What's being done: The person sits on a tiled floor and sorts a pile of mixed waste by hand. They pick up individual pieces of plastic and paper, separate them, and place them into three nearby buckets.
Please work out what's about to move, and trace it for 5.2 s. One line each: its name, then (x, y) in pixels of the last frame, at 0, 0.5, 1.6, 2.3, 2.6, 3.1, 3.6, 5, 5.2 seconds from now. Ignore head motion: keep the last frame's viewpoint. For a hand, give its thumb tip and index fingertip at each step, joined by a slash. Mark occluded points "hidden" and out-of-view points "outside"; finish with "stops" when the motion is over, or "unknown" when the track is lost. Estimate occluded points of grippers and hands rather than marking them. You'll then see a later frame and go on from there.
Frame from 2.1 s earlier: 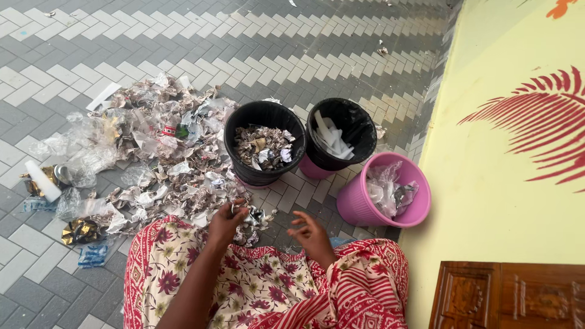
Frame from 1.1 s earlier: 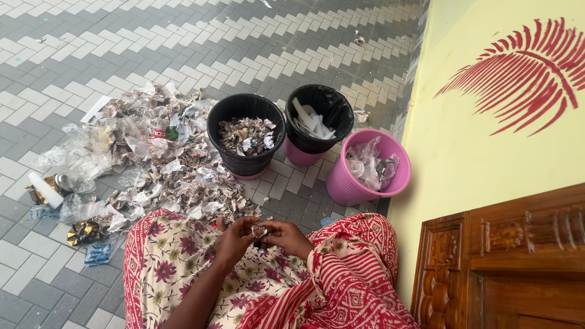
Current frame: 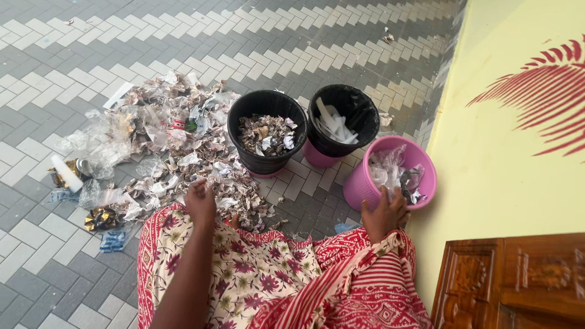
clear plastic film piece: hidden hidden hidden hidden hidden hidden (250, 194) (250, 234) (252, 238)
small brown paper scrap: hidden hidden hidden hidden hidden hidden hidden (307, 209) (311, 190)
bunch of crumpled newspaper scraps: (230, 192) (226, 184) (249, 195) (254, 197) (254, 196) (243, 192) stops
left hand: (211, 191)/(204, 184) (214, 168)/(198, 159) (225, 177)/(222, 168) (230, 198)/(231, 193) (234, 186)/(234, 182) (268, 189)/(258, 181) (254, 194)/(240, 197) (250, 218)/(237, 217) (255, 222)/(241, 220)
right hand: (364, 203)/(383, 188) (353, 211)/(379, 184) (350, 213)/(376, 182) (352, 212)/(377, 181) (352, 210)/(377, 180) (352, 209)/(376, 181) (349, 210)/(375, 181) (310, 206)/(309, 212) (320, 180)/(310, 184)

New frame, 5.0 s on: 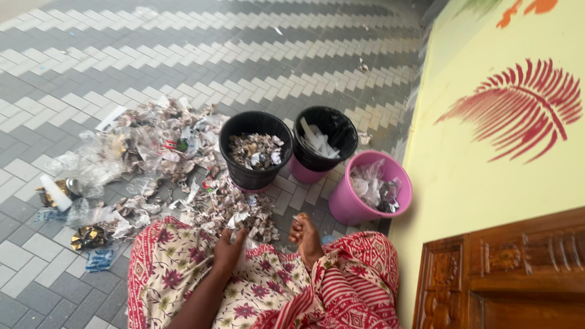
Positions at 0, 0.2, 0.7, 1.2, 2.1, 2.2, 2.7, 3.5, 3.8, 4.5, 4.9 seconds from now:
clear plastic film piece: (243, 247) (245, 251) (249, 253) (258, 263) (274, 230) (295, 217) (393, 198) hidden hidden hidden hidden
small brown paper scrap: (298, 218) (301, 199) hidden hidden hidden hidden hidden hidden hidden hidden hidden
bunch of crumpled newspaper scraps: (233, 209) (233, 209) (233, 209) (233, 209) (233, 209) (233, 209) (233, 209) (233, 209) (239, 205) (248, 218) (238, 212)
orange and purple wrapper: hidden hidden hidden hidden hidden hidden hidden hidden (175, 208) (223, 192) (246, 207)
left hand: (243, 230)/(230, 231) (248, 234)/(234, 234) (249, 232)/(238, 240) (263, 236)/(259, 239) (254, 245)/(261, 241) (254, 247)/(260, 243) (236, 231)/(233, 231) (204, 204)/(177, 215) (206, 192)/(184, 188) (246, 204)/(244, 199) (266, 242)/(263, 232)
right hand: (301, 215)/(300, 221) (309, 189)/(301, 193) (285, 143)/(293, 124) (261, 253)/(264, 232) (281, 228)/(277, 222) (300, 219)/(299, 212) (390, 201)/(398, 192) (351, 209)/(371, 193) (352, 210)/(370, 194) (349, 211)/(366, 196) (347, 208)/(366, 192)

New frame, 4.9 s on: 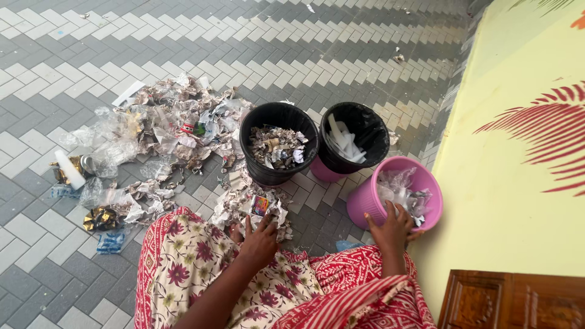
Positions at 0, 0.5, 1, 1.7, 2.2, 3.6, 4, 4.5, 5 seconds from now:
crumpled white paper wad: hidden hidden (318, 246) (290, 246) (298, 241) hidden (298, 244) (373, 224) (387, 176)
left hand: (276, 245)/(274, 232) (280, 260)/(292, 259) (256, 242)/(254, 241) (276, 240)/(281, 230) (252, 219)/(252, 210) (275, 235)/(276, 230) (273, 235)/(276, 228) (268, 241)/(267, 234) (266, 241)/(267, 236)
right hand: (365, 217)/(388, 202) (293, 263)/(282, 235) (324, 240)/(315, 240) (291, 238)/(293, 242) (300, 235)/(299, 239) (305, 238)/(304, 229) (298, 239)/(295, 236) (380, 215)/(378, 215) (388, 189)/(386, 168)

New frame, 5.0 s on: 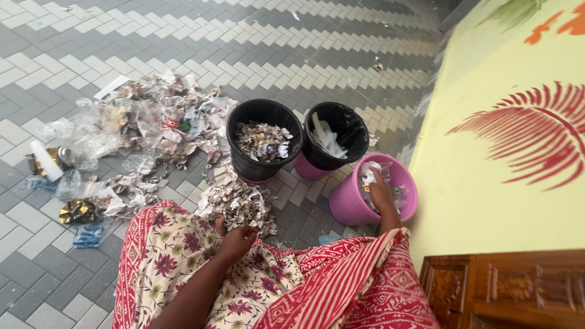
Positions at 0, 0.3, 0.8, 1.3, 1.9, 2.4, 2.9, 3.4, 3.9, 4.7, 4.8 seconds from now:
torn white paper pieces: hidden hidden hidden hidden hidden (264, 227) (252, 225) (268, 234) (268, 232) (320, 244) (319, 244)
left hand: (254, 235)/(255, 231) (255, 236)/(256, 232) (260, 221)/(262, 210) (215, 199)/(212, 188) (220, 204)/(220, 193) (247, 226)/(243, 217) (244, 224)/(243, 230) (256, 235)/(251, 233) (254, 234)/(251, 230) (234, 213)/(235, 195) (233, 212)/(236, 194)
right hand: (371, 185)/(369, 165) (364, 194)/(362, 184) (344, 216)/(369, 204) (343, 210)/(369, 197) (340, 209)/(365, 196) (298, 223)/(316, 199) (293, 226)/(289, 222) (276, 238)/(274, 228) (284, 230)/(281, 223) (327, 245)/(322, 243) (325, 250)/(321, 242)

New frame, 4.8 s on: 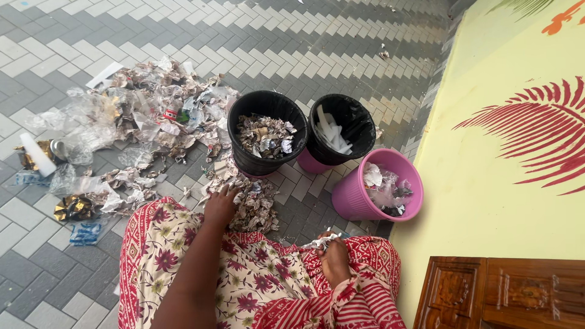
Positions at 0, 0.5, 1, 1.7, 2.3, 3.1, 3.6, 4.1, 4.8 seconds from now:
torn white paper pieces: (322, 240) (309, 234) (306, 234) (403, 180) (399, 197) stops
white wrapper strips: hidden hidden hidden hidden hidden hidden (285, 219) (296, 229) (287, 223)
left hand: (234, 207)/(238, 188) (246, 193)/(243, 176) (249, 204)/(250, 200) (262, 295)/(258, 293) (241, 250)/(241, 245) (213, 200)/(213, 192) (227, 201)/(219, 197) (231, 219)/(231, 221) (253, 218)/(252, 214)
right hand: (328, 245)/(324, 238) (314, 232)/(311, 231) (317, 225)/(314, 233) (396, 174)/(398, 172) (278, 251)/(271, 245) (269, 247)/(270, 233) (284, 217)/(282, 213) (295, 228)/(294, 224) (290, 221)/(284, 218)

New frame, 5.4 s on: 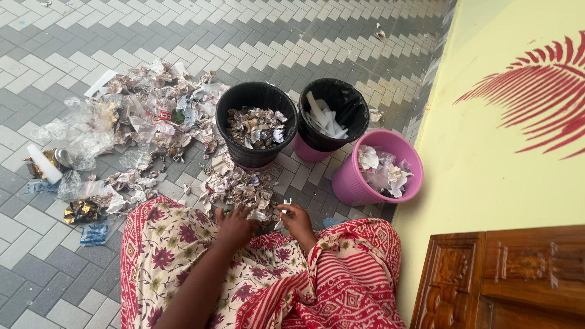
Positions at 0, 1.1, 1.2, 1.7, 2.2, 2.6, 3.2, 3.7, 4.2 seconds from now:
white wrapper strips: (284, 213) (282, 210) (278, 213) (276, 216) (276, 223) (282, 221) (298, 216) (296, 217) (286, 216)
small white paper scrap: hidden hidden (245, 184) (260, 207) (253, 210) (266, 226) hidden hidden hidden
left hand: (253, 229)/(254, 227) (239, 188)/(240, 183) (242, 188)/(242, 183) (258, 208)/(259, 199) (249, 212)/(249, 205) (221, 196)/(219, 192) (230, 224)/(228, 218) (237, 208)/(236, 208) (261, 213)/(261, 208)
right hand: (280, 214)/(278, 208) (278, 210)/(276, 205) (276, 212)/(272, 206) (268, 215)/(267, 214) (264, 223)/(267, 226) (269, 223)/(268, 220) (285, 215)/(284, 213) (284, 216)/(283, 215) (271, 216)/(271, 210)

